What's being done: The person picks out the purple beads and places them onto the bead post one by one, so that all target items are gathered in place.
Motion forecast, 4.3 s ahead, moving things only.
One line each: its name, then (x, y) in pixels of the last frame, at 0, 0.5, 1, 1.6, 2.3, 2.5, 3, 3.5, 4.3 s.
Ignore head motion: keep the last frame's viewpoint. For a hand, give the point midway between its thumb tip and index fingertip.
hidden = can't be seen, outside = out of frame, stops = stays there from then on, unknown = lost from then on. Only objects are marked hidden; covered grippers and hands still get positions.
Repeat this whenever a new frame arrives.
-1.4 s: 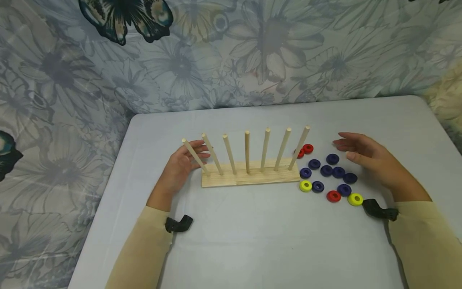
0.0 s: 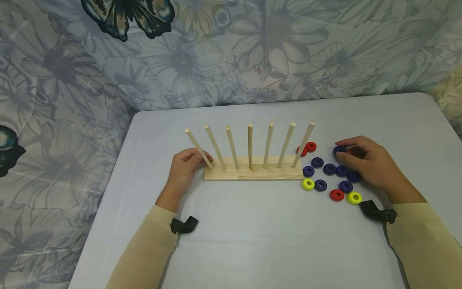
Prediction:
purple ring bead: (339, 151) (341, 146) (339, 143) (338, 136) (335, 127) (331, 126) (324, 125) (316, 126) (316, 122)
right hand: (345, 149) (347, 146) (343, 144) (345, 140) (341, 127) (336, 128) (329, 126) (321, 127) (321, 123)

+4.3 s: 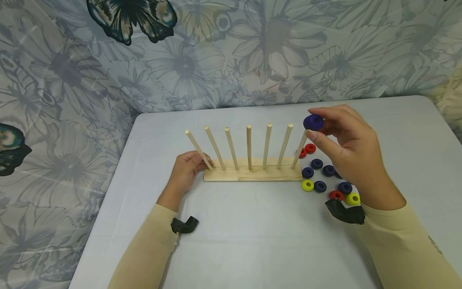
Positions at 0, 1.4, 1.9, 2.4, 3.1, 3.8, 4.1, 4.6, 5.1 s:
purple ring bead: (313, 123) (293, 167) stops
right hand: (318, 124) (338, 119) (360, 118) (368, 122) (374, 138) (365, 156) (359, 167) stops

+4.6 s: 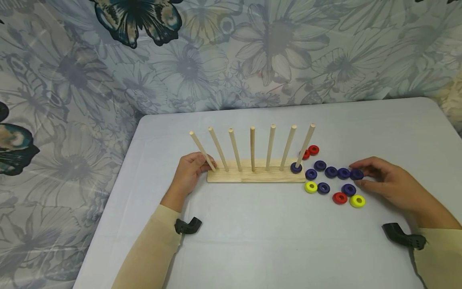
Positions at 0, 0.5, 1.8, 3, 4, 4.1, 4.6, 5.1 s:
purple ring bead: (357, 174) (358, 171) (357, 158) (340, 134) (321, 129) (321, 128) (317, 127) (316, 126)
right hand: (363, 175) (363, 172) (363, 159) (346, 135) (329, 133) (327, 132) (323, 128) (321, 129)

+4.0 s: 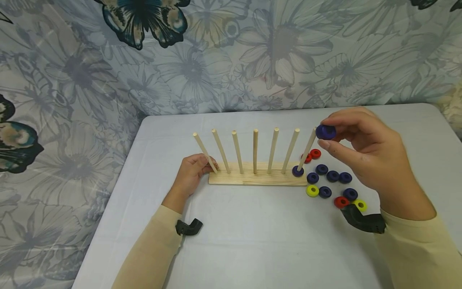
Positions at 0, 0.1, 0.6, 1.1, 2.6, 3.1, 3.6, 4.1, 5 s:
purple ring bead: (326, 132) (325, 132) (322, 130) (319, 129) (299, 168) stops
right hand: (332, 136) (330, 135) (326, 131) (324, 132) (359, 124) (366, 129) (368, 135) (368, 145) (354, 169)

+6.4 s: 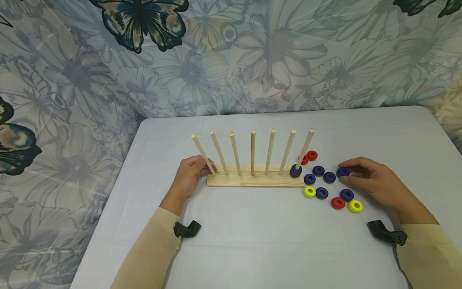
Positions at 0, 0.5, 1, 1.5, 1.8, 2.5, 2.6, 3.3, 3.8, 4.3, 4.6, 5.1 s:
purple ring bead: (343, 173) (346, 168) (347, 165) (345, 163) (345, 161) (343, 158) (342, 156) (331, 145) (322, 139) (316, 134) (315, 131) (297, 166)
right hand: (347, 173) (350, 168) (351, 166) (349, 163) (350, 162) (348, 160) (347, 158) (337, 148) (327, 141) (320, 135) stops

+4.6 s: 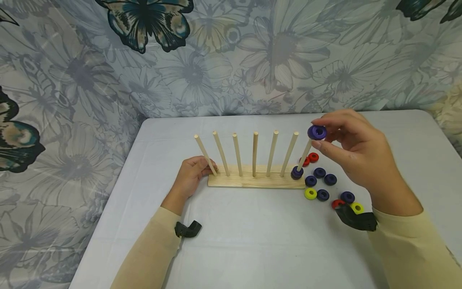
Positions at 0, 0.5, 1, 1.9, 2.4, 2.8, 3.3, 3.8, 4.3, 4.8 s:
purple ring bead: (318, 132) (299, 167) stops
right hand: (321, 134) (319, 136) (320, 139) (345, 141) (353, 146) (357, 151) (355, 156) (344, 165) (338, 173) (338, 173)

